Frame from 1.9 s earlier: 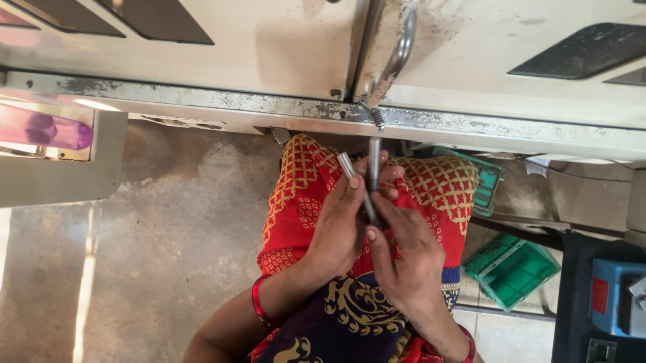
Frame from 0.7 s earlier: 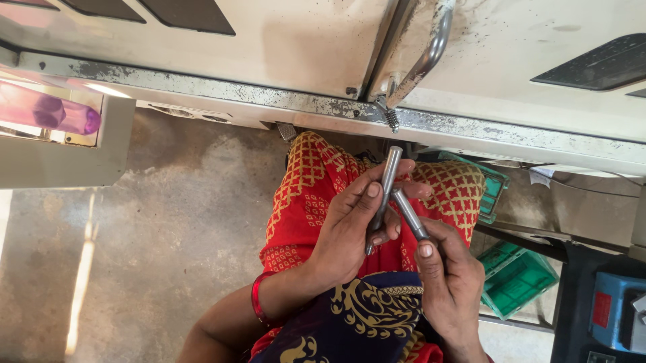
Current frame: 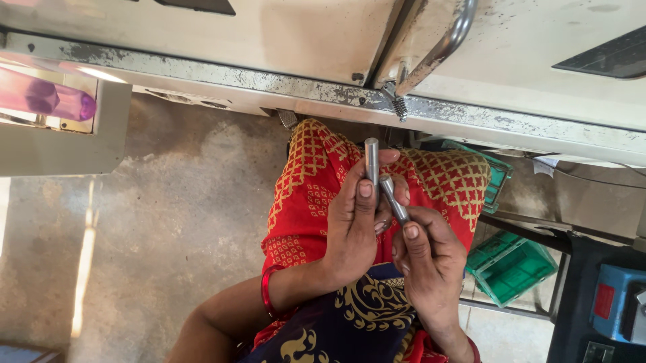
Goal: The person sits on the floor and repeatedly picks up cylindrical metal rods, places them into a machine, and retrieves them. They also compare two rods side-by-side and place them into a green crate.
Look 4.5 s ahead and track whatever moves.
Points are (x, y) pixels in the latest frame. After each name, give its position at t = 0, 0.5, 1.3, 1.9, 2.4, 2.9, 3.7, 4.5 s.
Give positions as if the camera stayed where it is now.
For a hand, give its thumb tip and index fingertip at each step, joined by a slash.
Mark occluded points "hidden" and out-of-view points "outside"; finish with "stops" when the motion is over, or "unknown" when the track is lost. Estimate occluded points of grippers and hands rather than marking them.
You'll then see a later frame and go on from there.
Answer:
steel rod: (372, 179) (389, 187) (370, 178) (378, 177) (409, 214) (407, 214) (396, 183) (389, 186)
steel rod: (398, 207) (418, 206) (412, 208) (414, 209) (464, 203) (467, 206) (525, 238) outside
left hand: (362, 182)/(393, 157) (375, 178)/(409, 153) (354, 164)/(398, 152) (371, 176)/(399, 152) (408, 226)/(412, 199) (399, 210)/(405, 202) (392, 194)/(402, 187) (390, 195)/(395, 185)
right hand: (412, 227)/(401, 213) (436, 213)/(418, 211) (413, 235)/(418, 209) (420, 231)/(420, 209) (437, 216)/(434, 204) (437, 219)/(433, 203) (514, 244)/(526, 242) outside

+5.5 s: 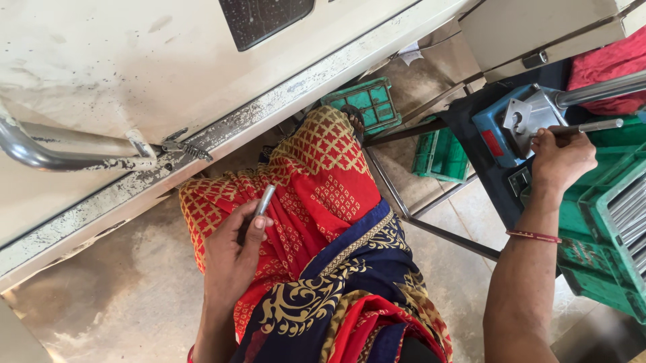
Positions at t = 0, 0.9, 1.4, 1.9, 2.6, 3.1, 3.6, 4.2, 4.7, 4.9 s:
steel rod: (258, 212) (263, 212) (266, 214) (300, 189) (482, 184) (580, 137) (571, 133) (585, 124) stops
steel rod: (577, 129) (584, 126) (589, 128) (295, 206) (274, 200) (266, 205) (268, 205) (268, 208) stops
left hand: (262, 217)/(263, 201) (266, 218)/(268, 205) (268, 219)/(275, 215) (288, 189)/(306, 181) (276, 187)/(288, 178) (267, 191)/(277, 181) (269, 191)/(278, 182) (268, 194)/(277, 185) stops
right hand: (544, 131)/(548, 130) (548, 128)/(551, 126) (555, 128)/(559, 127) (312, 215)/(314, 203) (486, 181)/(476, 179) (553, 136)/(559, 135) (539, 138)/(547, 137) (551, 131)/(563, 128) stops

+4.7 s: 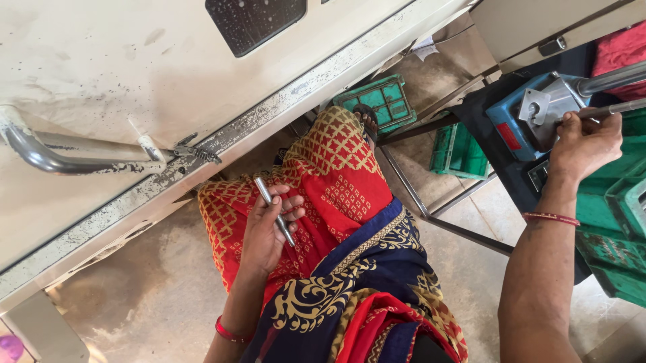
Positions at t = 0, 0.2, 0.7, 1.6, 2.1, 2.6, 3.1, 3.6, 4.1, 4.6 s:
steel rod: (606, 111) (605, 110) (603, 115) (342, 200) (489, 137) (523, 119) (415, 163) (297, 211) (292, 205) (292, 230)
steel rod: (275, 211) (276, 213) (277, 210) (320, 203) (479, 140) (514, 125) (402, 172) (279, 223) (268, 231) (281, 239)
small notched metal gauge plate: (534, 107) (534, 107) (534, 107) (534, 107) (534, 107) (411, 156) (293, 204) (261, 225) (271, 231) (270, 226)
left hand: (274, 199)/(284, 189) (275, 200)/(285, 191) (277, 197)/(286, 188) (318, 191)/(335, 177) (327, 203)/(345, 193) (313, 202)/(330, 195) (284, 206)/(294, 197) (242, 209)/(265, 209) (245, 211)/(269, 222) (247, 211)/(269, 219)
right hand: (569, 119)/(582, 117) (568, 118)/(583, 116) (579, 117)/(583, 113) (345, 213)/(344, 205) (458, 144)/(462, 149) (511, 129)/(525, 120) (310, 224)/(307, 202) (296, 231)/(287, 218) (282, 233)/(284, 226) (277, 254)/(298, 241)

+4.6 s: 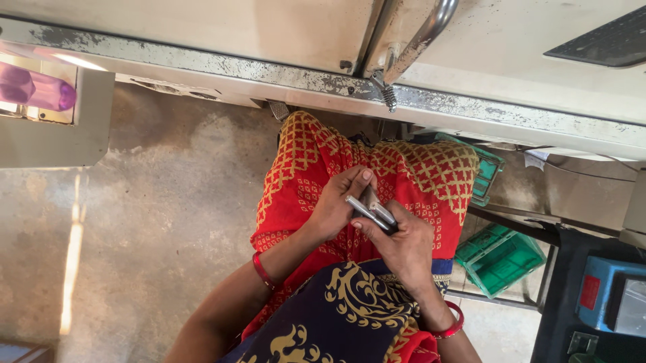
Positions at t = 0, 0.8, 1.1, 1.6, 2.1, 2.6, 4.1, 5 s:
steel rod: (385, 215) (384, 217) (383, 210) (382, 212) (370, 242) (355, 197) (379, 216) (366, 183)
steel rod: (368, 214) (373, 221) (364, 207) (364, 208) (376, 238) (382, 196) (390, 218) (370, 171)
small notched metal gauge plate: (368, 197) (358, 196) (357, 208) (359, 200) (351, 189) (352, 195) hidden outside
left hand: (367, 171)/(373, 191) (357, 169)/(363, 187) (364, 175)/(371, 196) (368, 173)/(366, 201) (354, 164)/(358, 186) (353, 169)/(358, 189) (389, 197)/(395, 216) (370, 168)/(373, 159)
right hand: (357, 223)/(379, 227) (361, 228)/(379, 231) (373, 219)/(369, 218) (356, 223)/(364, 216) (353, 220)/(372, 229) (365, 211)/(369, 199) (396, 215)/(402, 201) (625, 356)/(639, 353)

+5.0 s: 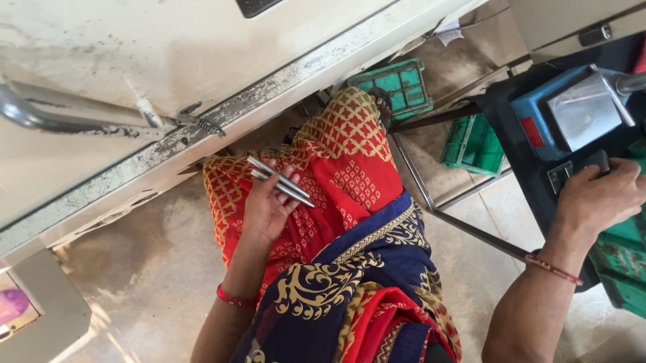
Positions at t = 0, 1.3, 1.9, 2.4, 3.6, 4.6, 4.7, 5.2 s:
steel rod: (283, 189) (234, 191) (227, 188) (213, 197) (227, 207) (284, 216) (279, 216) (256, 212)
steel rod: (279, 176) (273, 180) (283, 195) (273, 203) (261, 203) (289, 208) (291, 202) (305, 176)
small notched metal gauge plate: (597, 163) (460, 220) stops
left hand: (275, 175)/(276, 164) (226, 186)/(245, 170) (206, 193)/(245, 170) (196, 205)/(238, 184) (206, 207)/(250, 187) (264, 201)/(295, 184) (269, 202)/(292, 182) (255, 197)/(271, 181)
right hand: (594, 182)/(604, 173) (291, 193)/(282, 172) (296, 210)/(289, 183) (285, 215)/(279, 195) (285, 203)/(274, 197) (280, 179)/(269, 164) (289, 172)/(278, 155) (320, 158)/(319, 147)

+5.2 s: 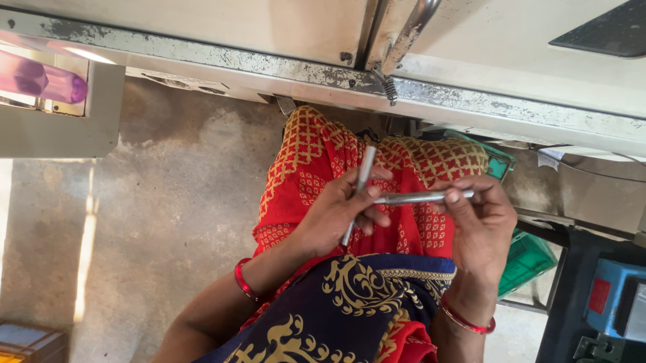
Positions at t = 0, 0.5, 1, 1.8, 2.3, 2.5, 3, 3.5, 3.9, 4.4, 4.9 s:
steel rod: (358, 196) (356, 179) (362, 187) (360, 187) (367, 202) (358, 188) (374, 185) (380, 184) (373, 174) (387, 200) (394, 213)
steel rod: (424, 197) (393, 206) (394, 207) (421, 213) (378, 204) (368, 189) (386, 185) (396, 184) (386, 174) (403, 200) (409, 214)
left hand: (372, 184)/(388, 179) (343, 157)/(384, 165) (348, 165)/(390, 179) (348, 160)/(391, 166) (362, 174)/(392, 176) (353, 167)/(384, 161) (367, 176)/(389, 154) (360, 174)/(382, 159) (360, 163)/(368, 135) (385, 209)/(400, 184) (393, 220)/(406, 198)
right hand: (451, 192)/(457, 183) (396, 227)/(399, 200) (400, 223)/(402, 198) (414, 226)/(423, 205) (387, 217)/(378, 213) (398, 203)/(412, 178) (378, 208)/(368, 190) (389, 214)/(382, 200) (377, 200)/(370, 205) (375, 208)/(374, 215) (367, 208)/(353, 188)

